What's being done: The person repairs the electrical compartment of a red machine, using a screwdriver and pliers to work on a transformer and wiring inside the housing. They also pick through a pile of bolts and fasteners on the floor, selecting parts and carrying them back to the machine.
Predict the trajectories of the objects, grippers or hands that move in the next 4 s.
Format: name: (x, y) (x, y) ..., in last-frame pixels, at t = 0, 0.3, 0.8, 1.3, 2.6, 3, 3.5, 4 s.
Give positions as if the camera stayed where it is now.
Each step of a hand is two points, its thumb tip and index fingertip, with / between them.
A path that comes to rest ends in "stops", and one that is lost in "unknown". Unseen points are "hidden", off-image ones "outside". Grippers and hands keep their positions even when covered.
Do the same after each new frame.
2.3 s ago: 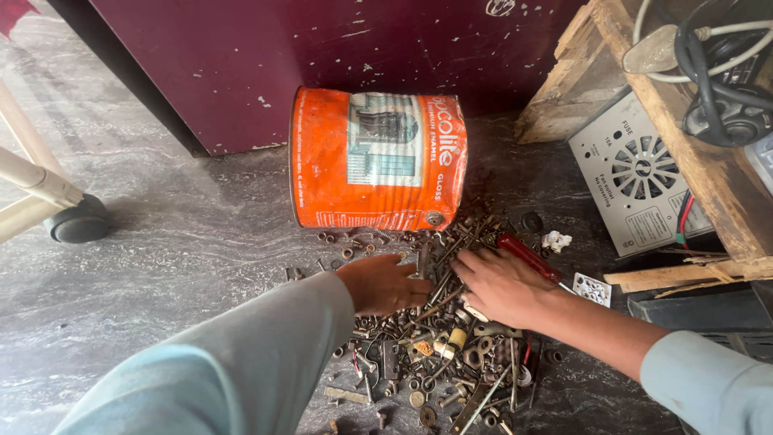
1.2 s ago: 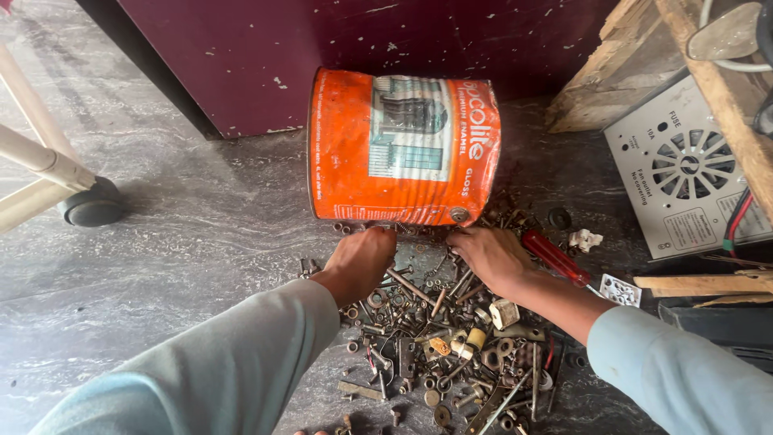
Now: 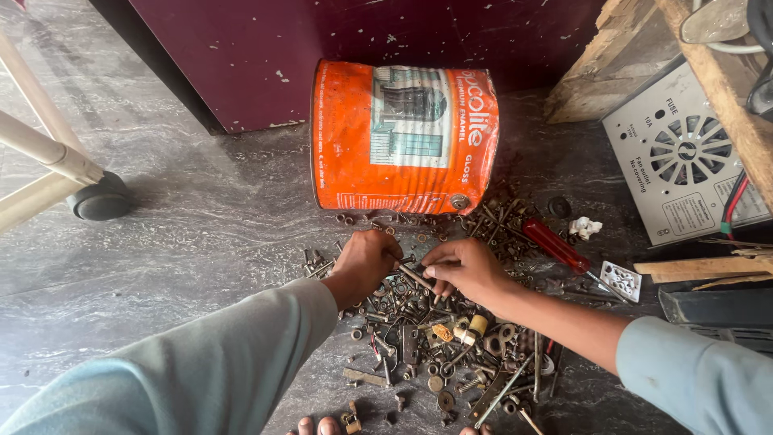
red-handled screwdriver: (566, 254) (566, 254) (566, 254) (566, 254) (566, 254) (566, 254) (566, 254) (539, 235)
small metal screw: (417, 265) (420, 262) (424, 261) (428, 256) (427, 249) (429, 250) (441, 245) hidden
left hand: (392, 259)/(397, 258) (405, 261)/(413, 258) (412, 264)/(420, 258) (417, 260)/(423, 257) (421, 250)/(418, 251) (423, 251)/(424, 256) (422, 256)/(425, 258) (435, 252)/(439, 249)
right hand: (431, 272)/(425, 267) (430, 263)/(424, 262) (432, 259)/(428, 259) (435, 255)/(430, 257) (437, 251)/(431, 247) (439, 252)/(433, 249) (455, 242)/(447, 245) (548, 229)/(546, 221)

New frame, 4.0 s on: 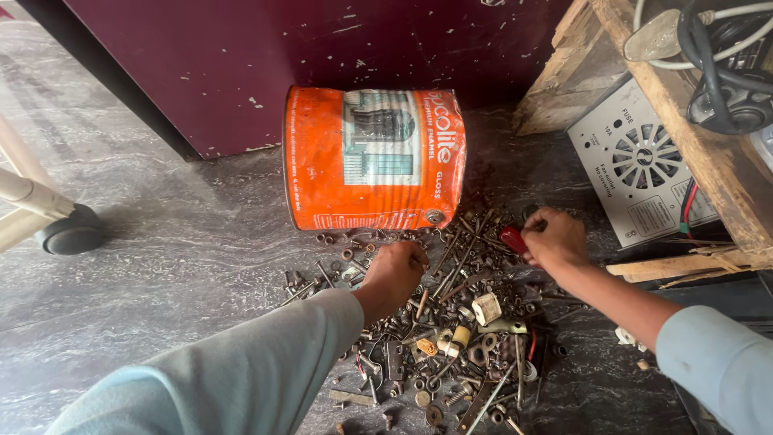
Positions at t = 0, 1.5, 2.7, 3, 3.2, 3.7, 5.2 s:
red-handled screwdriver: (517, 243) (497, 282) outside hidden hidden hidden outside
left hand: (418, 265)/(422, 262) (463, 284)/(455, 261) outside unknown
right hand: (526, 236)/(524, 229) (492, 247)/(479, 245) (474, 36)/(452, 46) (472, 76)/(462, 75) (513, 22)/(499, 49) unknown

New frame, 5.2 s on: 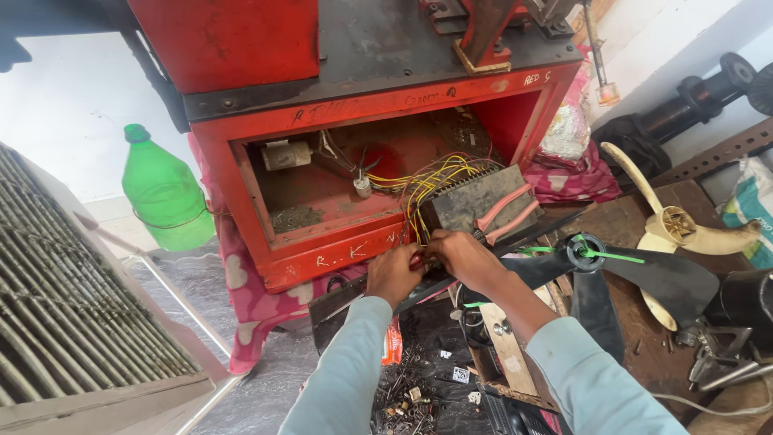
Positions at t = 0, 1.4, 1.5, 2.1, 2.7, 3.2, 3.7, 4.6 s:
right hand: (448, 261)/(424, 255) (443, 259)/(431, 258) (442, 259)/(432, 258) (437, 253)/(435, 254) (434, 258)/(435, 256) (438, 263)/(429, 256) (442, 262)/(431, 257) (410, 259)/(418, 251)

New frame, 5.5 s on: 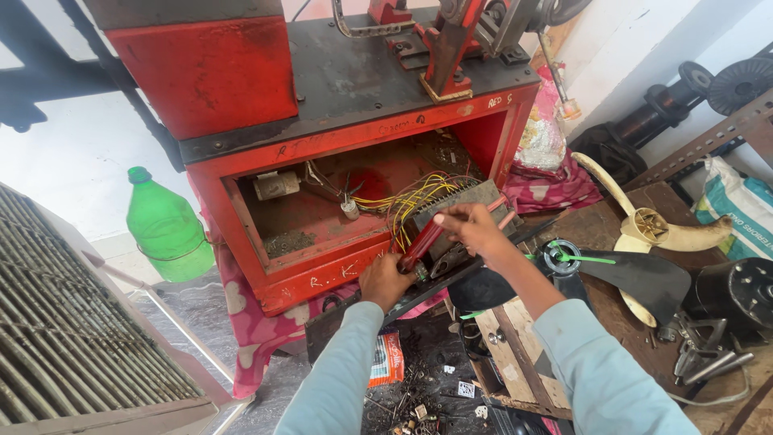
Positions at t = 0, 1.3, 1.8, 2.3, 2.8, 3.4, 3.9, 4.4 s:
red-handled screwdriver: (419, 245) (409, 211) (418, 199) (415, 204) (415, 205) (401, 206) stops
right hand: (437, 219)/(440, 221) (409, 156)/(406, 162) (417, 150)/(423, 149) (411, 155)/(421, 156) (404, 155)/(424, 157) (391, 171)/(390, 160) stops

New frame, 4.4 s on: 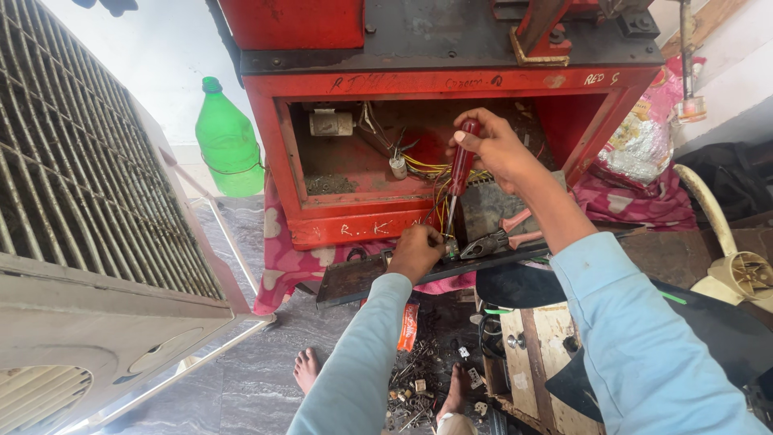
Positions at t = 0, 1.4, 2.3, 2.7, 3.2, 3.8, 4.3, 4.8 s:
red-handled screwdriver: (460, 175) (444, 176) (445, 178) (453, 176) (449, 180) stops
right hand: (459, 134)/(456, 127) (428, 138)/(431, 121) (424, 142)/(427, 121) (433, 137)/(442, 127) (435, 135)/(449, 135) (425, 134)/(425, 120) (429, 129)/(435, 123) (425, 139)/(444, 127)

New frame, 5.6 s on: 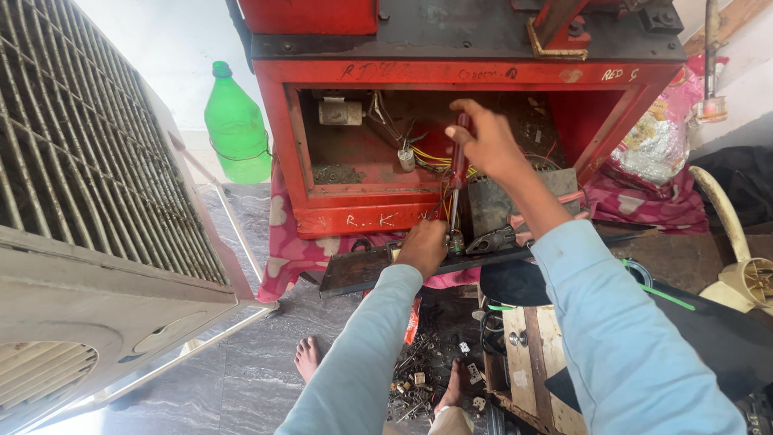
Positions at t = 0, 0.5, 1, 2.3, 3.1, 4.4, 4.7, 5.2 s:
left hand: (439, 241)/(444, 237) (439, 243)/(442, 239) (441, 244)/(444, 237) (449, 233)/(448, 237) stops
right hand: (450, 130)/(455, 112) (445, 132)/(452, 114) (442, 134)/(463, 129) (437, 135)/(462, 124) (436, 140)/(462, 128) (439, 139)/(456, 127) (441, 152)/(435, 116) (439, 155)/(452, 113)

